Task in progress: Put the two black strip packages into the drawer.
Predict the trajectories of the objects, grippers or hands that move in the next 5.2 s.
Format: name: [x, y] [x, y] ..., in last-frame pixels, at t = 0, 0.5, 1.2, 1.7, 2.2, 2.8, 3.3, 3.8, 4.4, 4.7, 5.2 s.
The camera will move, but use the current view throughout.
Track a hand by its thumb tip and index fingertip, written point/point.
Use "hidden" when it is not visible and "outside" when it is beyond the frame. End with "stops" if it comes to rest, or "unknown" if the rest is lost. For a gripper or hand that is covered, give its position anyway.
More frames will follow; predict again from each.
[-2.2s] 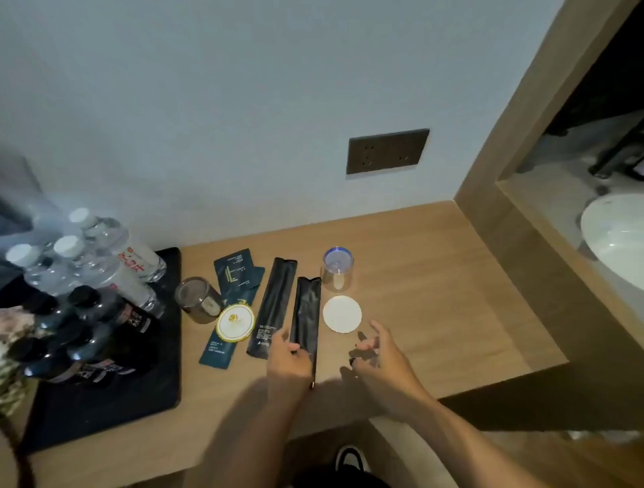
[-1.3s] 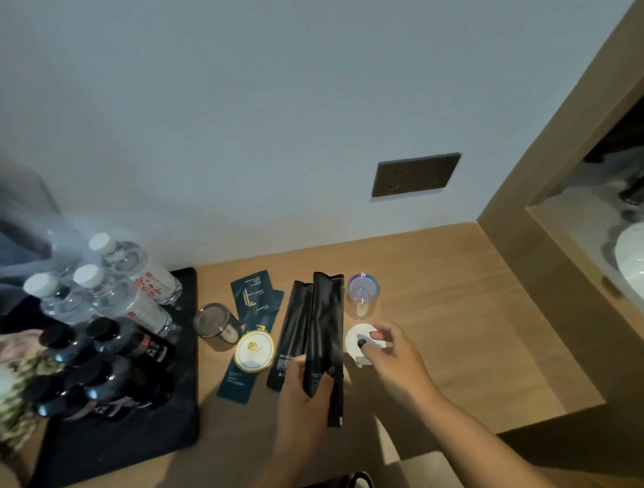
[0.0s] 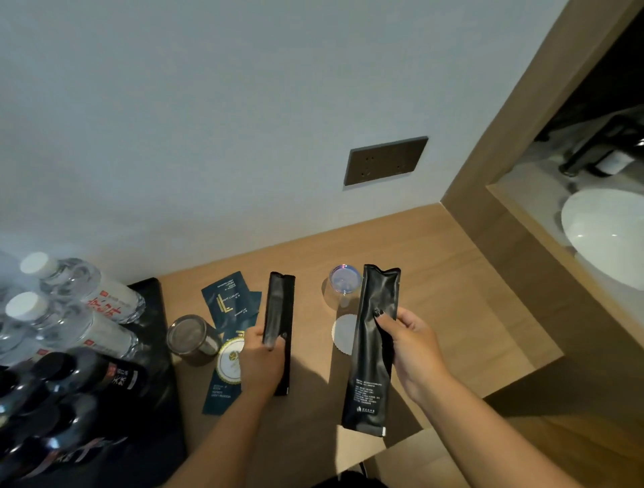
black toothbrush package: [372, 349] [378, 319] [569, 377] outside outside outside outside outside outside outside outside
black toothbrush package: [279, 330] [283, 279] [518, 343] outside outside outside outside outside outside outside outside
left hand: [281, 338]/[270, 333] [294, 284]/[279, 239] [551, 373]/[559, 392] outside outside outside outside outside outside outside outside
right hand: [373, 319]/[368, 314] [386, 277]/[371, 276] [589, 349]/[606, 327] outside outside outside outside outside outside outside outside

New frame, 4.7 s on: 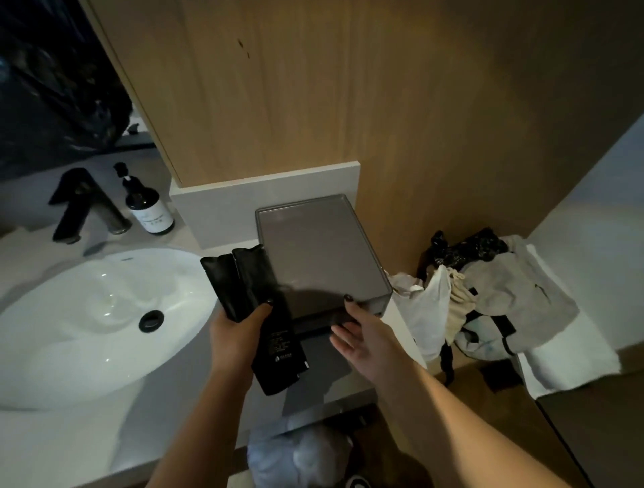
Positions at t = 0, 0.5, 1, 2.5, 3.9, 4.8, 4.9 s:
black toothbrush package: [271, 314] [281, 296] [280, 298] [260, 337] [302, 339] [338, 331] [331, 332]
black toothbrush package: [234, 302] [255, 284] [253, 279] [225, 310] [256, 363] [260, 334] [259, 329]
gray amenity box drawer: [340, 320] [341, 322] [330, 356] [216, 473] stops
left hand: [269, 304]/[260, 297] [280, 288]/[263, 288] [281, 290]/[265, 288] [266, 322]/[252, 314] [257, 304]/[264, 267] [256, 307]/[271, 285] [258, 303]/[275, 286]
right hand: [340, 304]/[339, 312] [340, 303]/[338, 315] [354, 345]/[354, 350] [404, 393]/[456, 363] [317, 398]/[312, 365] [331, 392]/[334, 340] [321, 398]/[330, 341]

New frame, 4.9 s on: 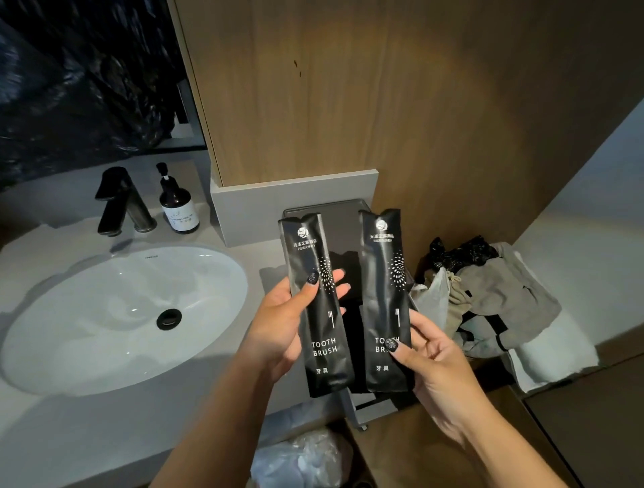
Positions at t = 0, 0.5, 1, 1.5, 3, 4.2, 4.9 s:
black toothbrush package: [385, 301] [411, 366] [371, 354] [353, 357] [359, 387] [357, 356] [355, 352]
black toothbrush package: [316, 304] [291, 342] [301, 350] [301, 369] [327, 301] [387, 338] [379, 350]
left hand: [315, 281]/[328, 267] [297, 318]/[301, 302] [319, 332]/[309, 319] [319, 351]/[310, 341] [316, 281]/[325, 264] [349, 347]/[355, 340] [354, 370]/[346, 347]
right hand: [387, 351]/[380, 312] [423, 402]/[405, 364] [390, 377]/[372, 358] [353, 348]/[353, 355] [374, 326]/[362, 324] [397, 359]/[403, 343] [382, 368]/[370, 321]

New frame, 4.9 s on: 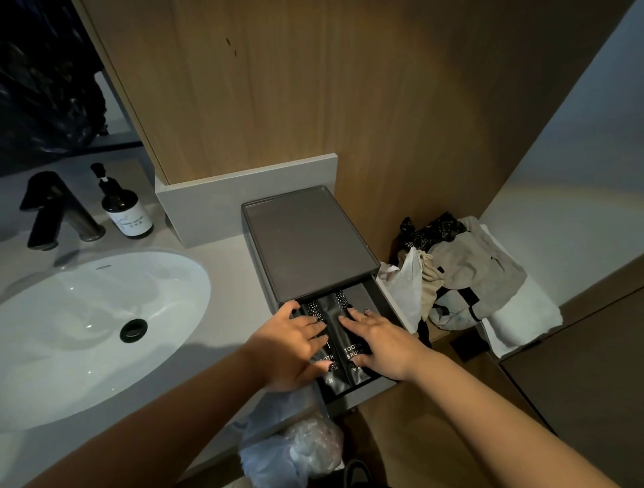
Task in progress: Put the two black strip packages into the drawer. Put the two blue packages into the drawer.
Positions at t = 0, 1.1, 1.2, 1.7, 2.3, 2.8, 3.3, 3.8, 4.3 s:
left hand: [324, 363]/[316, 340] [334, 359]/[334, 327] [334, 359]/[333, 328] [325, 344]/[334, 312] [231, 307]/[209, 259] outside outside outside outside
right hand: [353, 357]/[339, 310] [350, 352]/[337, 309] [350, 352]/[337, 309] [350, 334]/[347, 298] [285, 301]/[293, 249] [14, 405]/[35, 299] outside outside outside

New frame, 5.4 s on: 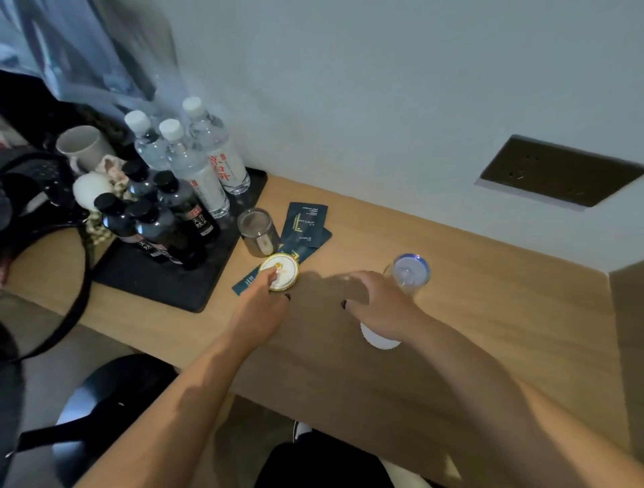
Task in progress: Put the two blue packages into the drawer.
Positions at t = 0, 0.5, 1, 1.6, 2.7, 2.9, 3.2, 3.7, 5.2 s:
round white gold-rimmed coaster: [280, 272] [280, 272] [271, 272] [335, 289] [320, 287] stops
long blue package: [298, 252] [298, 252] [288, 256] [287, 288] [364, 222] [371, 227] [373, 240] [372, 267] [423, 267]
small blue shower cap package: [305, 223] [305, 223] [305, 223] [305, 223] [305, 223] [301, 217] [304, 224] [302, 228] [452, 189]
left hand: [286, 298]/[276, 271] [255, 289]/[242, 265] [259, 295]/[247, 273] [277, 323]/[275, 305] [309, 231]/[311, 220] [303, 196]/[306, 187] [306, 220]/[307, 194] [303, 223]/[295, 193] [370, 118]/[400, 149]
right hand: [345, 298]/[346, 271] [310, 268]/[315, 252] [275, 268]/[294, 267] [342, 297]/[349, 301] [364, 236]/[361, 217] [370, 233]/[371, 218] [369, 247]/[370, 231] [366, 270]/[366, 255] [454, 192]/[451, 181]

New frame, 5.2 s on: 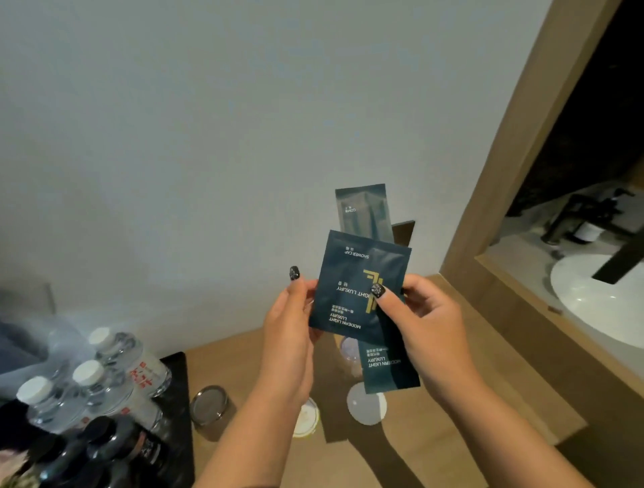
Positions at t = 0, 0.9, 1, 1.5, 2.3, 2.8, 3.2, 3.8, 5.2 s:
long blue package: [378, 337] [524, 340] [612, 388] outside outside outside outside outside outside
small blue shower cap package: [360, 287] [639, 337] outside outside outside outside outside outside outside
left hand: [307, 279]/[329, 285] [505, 308]/[537, 284] [601, 347]/[638, 341] outside outside outside outside outside outside
right hand: [377, 293]/[373, 290] outside outside outside outside outside outside outside outside

